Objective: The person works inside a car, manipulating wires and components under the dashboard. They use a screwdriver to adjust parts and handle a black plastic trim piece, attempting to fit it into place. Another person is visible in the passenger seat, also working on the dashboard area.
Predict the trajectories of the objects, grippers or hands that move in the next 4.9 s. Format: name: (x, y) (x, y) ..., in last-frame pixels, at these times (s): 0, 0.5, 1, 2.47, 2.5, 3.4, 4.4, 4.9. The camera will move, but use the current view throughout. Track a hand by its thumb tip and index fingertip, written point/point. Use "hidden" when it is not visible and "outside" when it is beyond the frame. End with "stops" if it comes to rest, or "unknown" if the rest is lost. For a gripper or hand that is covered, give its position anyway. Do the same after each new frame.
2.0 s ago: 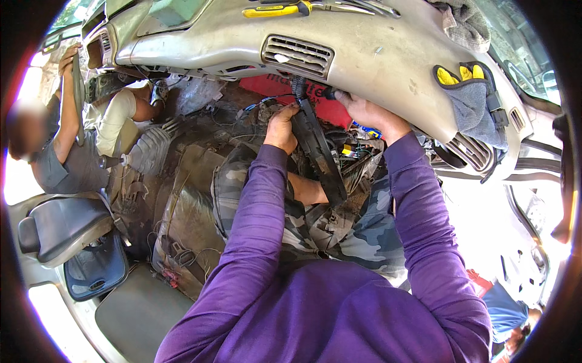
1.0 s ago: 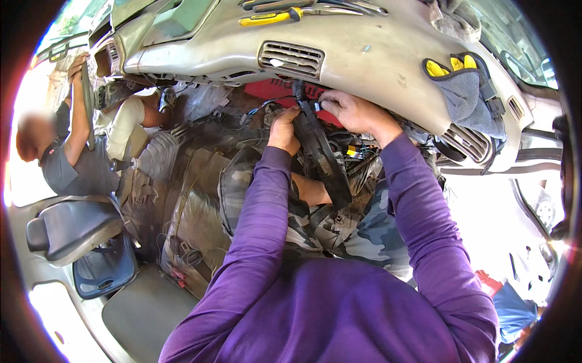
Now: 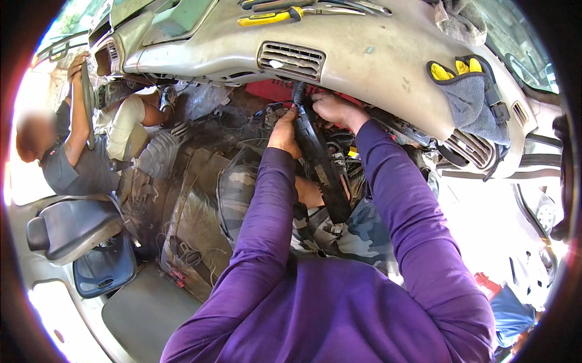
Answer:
long black plastic fuse box panel: (321, 165) (327, 164) (321, 170) (328, 168) (327, 167) (332, 159) (325, 172) (328, 175)
left hand: (296, 107)/(309, 110) (312, 119)/(311, 111) (311, 108)/(306, 111) (298, 109)/(310, 112) (298, 110)/(309, 111) (293, 113)/(306, 112) (309, 109)/(306, 103) (318, 105)/(317, 98)
right hand: (315, 108)/(308, 108) (347, 104)/(341, 89) (333, 109)/(331, 95) (320, 108)/(315, 108) (321, 107)/(316, 107) (326, 99)/(322, 96) (308, 109)/(316, 92) (362, 116)/(365, 87)

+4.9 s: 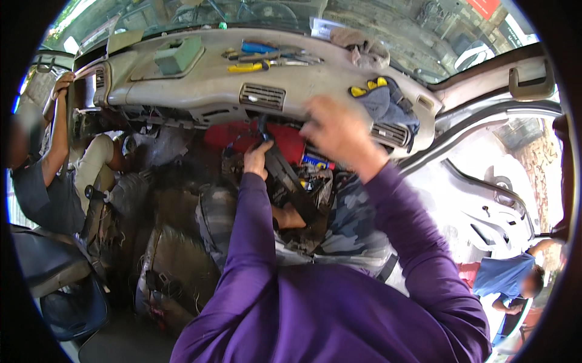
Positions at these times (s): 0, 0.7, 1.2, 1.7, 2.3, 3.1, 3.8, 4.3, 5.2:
long black plastic fuse box panel: (290, 183) (315, 141) (315, 131) (316, 124) (323, 127) (329, 132) stops
small black plastic part: hidden hidden hidden hidden hidden (243, 175) (154, 293) hidden hidden
left hand: (269, 141)/(267, 137) (287, 117)/(283, 112) (279, 102)/(282, 102) (279, 111)/(277, 104) (300, 128)/(306, 116) (244, 181)/(241, 162) (161, 298)/(151, 293) (195, 258)/(184, 247) (276, 80)/(269, 60)
right hand: (309, 130)/(308, 110) (340, 169)/(348, 141) (348, 140)/(355, 125) (346, 141)/(353, 127) (344, 141)/(346, 118) (353, 178)/(349, 165) (347, 183)/(345, 171) (330, 153)/(323, 142) (268, 41)/(271, 42)

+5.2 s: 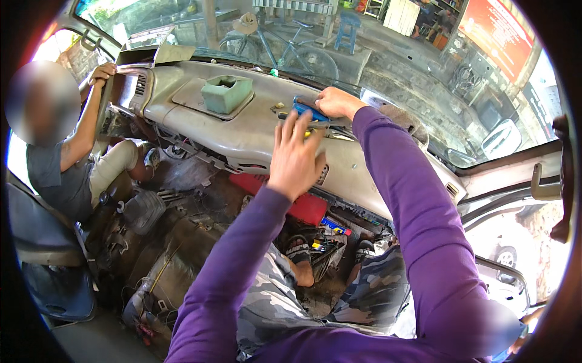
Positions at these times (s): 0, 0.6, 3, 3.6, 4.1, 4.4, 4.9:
blue-handled screwdriver: (310, 112) (306, 104) hidden (351, 275) (380, 267) (373, 256) (354, 263)
left hand: (320, 152)/(318, 130) (326, 130)/(305, 109) (243, 97)/(241, 86) (364, 241)/(354, 240) (337, 229)/(339, 232) (339, 221)/(344, 224) (337, 214)/(346, 215)
right hand: (316, 103)/(317, 104) (308, 101)/(299, 99) (337, 256)/(340, 256) (364, 239)/(360, 238) (397, 252)/(400, 246) (398, 252)/(394, 250) (366, 266)/(356, 269)

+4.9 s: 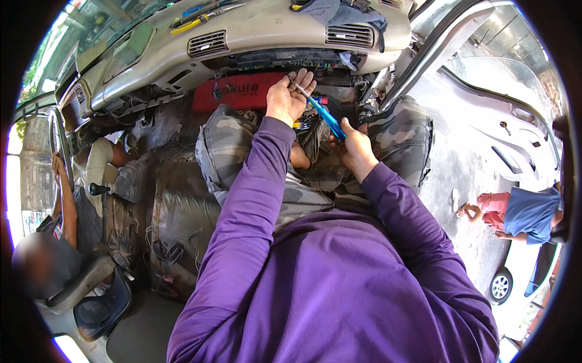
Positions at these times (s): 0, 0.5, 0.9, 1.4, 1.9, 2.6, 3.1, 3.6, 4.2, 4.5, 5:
long black plastic fuse box panel: (291, 61) (291, 61) (291, 61) (291, 61) (307, 59) (326, 59) (310, 53) (308, 56) (314, 56) (318, 56) (312, 62)
blue-handled screwdriver: (326, 116) (326, 122) (320, 122) (322, 108) (324, 126) (333, 107) (329, 112) (334, 118) (335, 118) (336, 117) (337, 124)
left hand: (284, 77)/(294, 73) (290, 77)/(299, 77) (303, 78)/(312, 83) (321, 74)/(326, 80) (324, 93)/(328, 96) (294, 69)/(301, 42) (281, 60)/(290, 40) (282, 63)/(290, 42) (295, 60)/(296, 43) (299, 61)/(296, 47) (305, 54)/(299, 41)
right hand: (346, 118)/(337, 126) (339, 123)/(332, 132) (324, 126)/(319, 133) (319, 116)/(322, 108) (316, 126)/(321, 119) (333, 121)/(334, 110) (331, 129)/(332, 113) (335, 131)/(335, 118) (335, 127)/(336, 117) (335, 129)/(336, 118) (335, 134)/(337, 123)

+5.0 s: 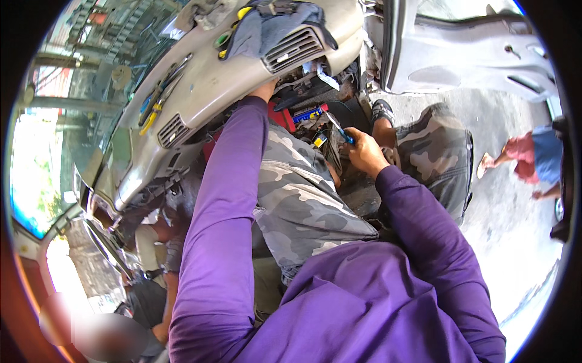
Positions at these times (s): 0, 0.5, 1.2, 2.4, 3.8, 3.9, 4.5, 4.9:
long black plastic fuse box panel: (289, 82) (259, 100) hidden hidden hidden hidden hidden hidden
blue-handled screwdriver: (344, 133) (348, 134) (352, 135) (354, 151) (342, 158) (343, 159) (345, 155) (345, 145)
white scrap of paper: (327, 78) (327, 78) (319, 67) hidden hidden hidden (337, 78) (369, 98)
left hand: (279, 76)/(268, 66) (303, 73)/(303, 61) (320, 74)/(312, 72) (341, 68)/(341, 66) (323, 79)/(322, 74) (325, 82)/(324, 77) (358, 114)/(360, 103) (374, 134)/(386, 124)
right hand: (346, 145)/(343, 132) (350, 146)/(351, 132) (352, 145)/(351, 132) (356, 159)/(354, 147) (344, 164)/(341, 153) (345, 165)/(341, 154) (346, 162)/(341, 148) (343, 167)/(342, 153)

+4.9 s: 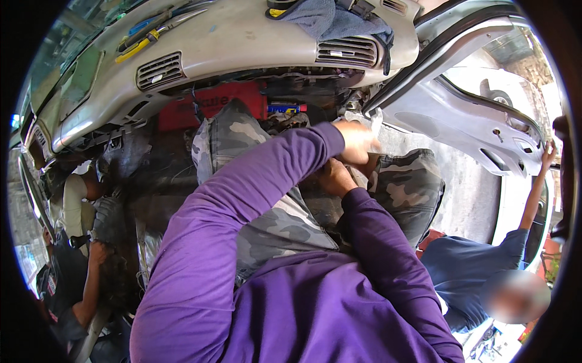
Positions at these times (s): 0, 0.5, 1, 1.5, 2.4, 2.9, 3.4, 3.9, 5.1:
long black plastic fuse box panel: hidden (308, 70) (282, 58) (276, 58) (288, 65) (285, 59) (289, 63) (287, 65) (282, 77)
blue-handled screwdriver: (319, 152) (323, 139) (321, 126) (320, 124) (304, 110) (304, 104) (301, 103) (301, 97) (296, 96)
left hand: (361, 155)/(373, 150) (277, 75)/(279, 49) (268, 67)/(257, 53) (246, 69)/(255, 43) (264, 78)/(273, 47) (263, 73)/(265, 47) (264, 77)/(267, 47) (265, 79)/(267, 48) (268, 81)/(259, 63)
right hand: (311, 172)/(312, 157) (319, 151)/(321, 140) (321, 144)/(321, 126) (319, 143)/(320, 125) (303, 125)/(302, 119) (305, 122)/(297, 113) (298, 114)/(297, 116) (300, 106)/(294, 111) (300, 96)/(294, 100)

